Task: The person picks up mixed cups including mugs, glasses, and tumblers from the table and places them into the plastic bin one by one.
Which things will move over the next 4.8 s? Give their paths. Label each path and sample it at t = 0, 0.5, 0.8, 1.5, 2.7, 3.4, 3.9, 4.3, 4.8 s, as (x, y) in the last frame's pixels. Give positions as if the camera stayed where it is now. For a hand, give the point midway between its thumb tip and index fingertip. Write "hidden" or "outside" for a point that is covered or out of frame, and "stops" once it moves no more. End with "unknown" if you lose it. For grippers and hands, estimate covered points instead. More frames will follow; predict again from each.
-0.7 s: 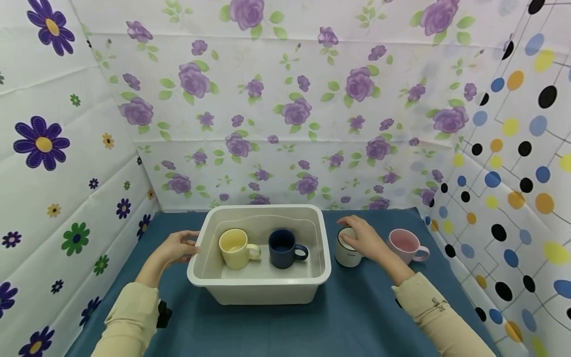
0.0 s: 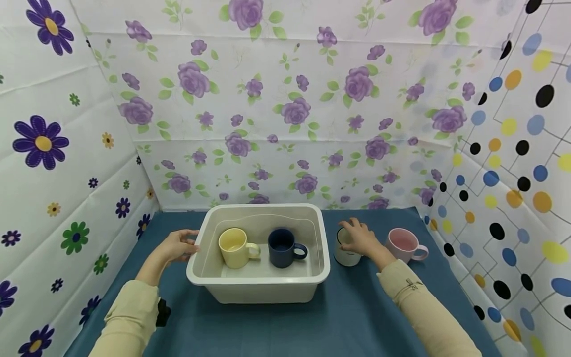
white mug with black rim and handle: (348, 247) (348, 247) (347, 246) (346, 248) (342, 241) (344, 220) (342, 210) (331, 206) (319, 210)
right hand: (334, 233) (333, 236) (334, 237) (334, 237) (332, 231) (335, 209) (334, 197) (327, 191) (314, 194)

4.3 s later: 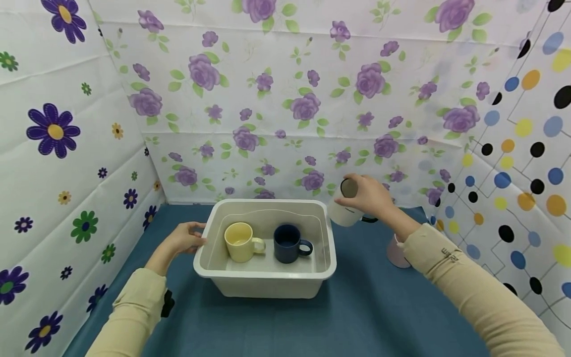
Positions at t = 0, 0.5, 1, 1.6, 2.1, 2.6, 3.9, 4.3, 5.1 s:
white mug with black rim and handle: (346, 203) (335, 207) (318, 217) (295, 228) (277, 237) (265, 241) (236, 258) stops
right hand: (336, 189) (323, 191) (305, 201) (279, 215) (259, 225) (248, 229) (221, 256) (222, 260) (223, 265)

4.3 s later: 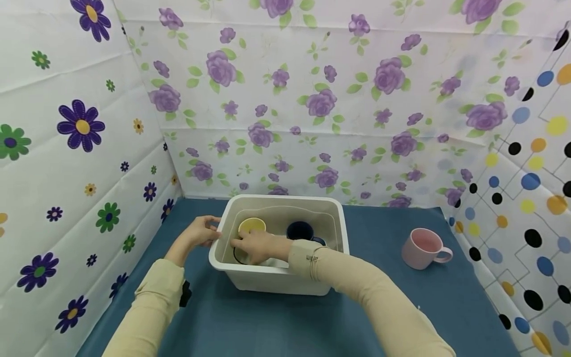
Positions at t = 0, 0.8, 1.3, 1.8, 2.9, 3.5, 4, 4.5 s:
right hand: (236, 254) (237, 260) (238, 259) (239, 261) (252, 260) (258, 260) (265, 256) (277, 247)

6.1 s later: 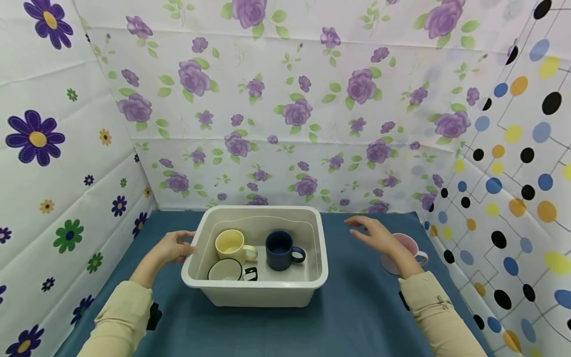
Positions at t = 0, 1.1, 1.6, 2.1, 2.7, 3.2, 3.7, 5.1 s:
pink mug: (400, 254) (400, 254) (395, 254) (395, 254) (392, 251) (380, 245) (371, 234) (333, 235)
right hand: (343, 225) (371, 235) (379, 238) (383, 242) (382, 241) (372, 234) (364, 221) (324, 219)

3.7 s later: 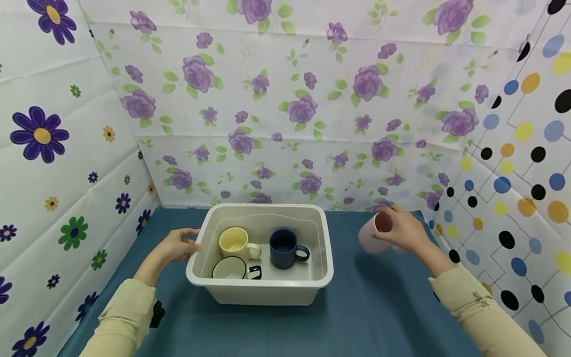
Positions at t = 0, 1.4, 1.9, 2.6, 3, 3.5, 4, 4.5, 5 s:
pink mug: (377, 233) (342, 234) (313, 239) (292, 245) (286, 252) (282, 259) (281, 264) (283, 268) (286, 270)
right hand: (369, 220) (330, 218) (298, 224) (276, 233) (271, 242) (267, 252) (266, 261) (268, 265) (270, 269)

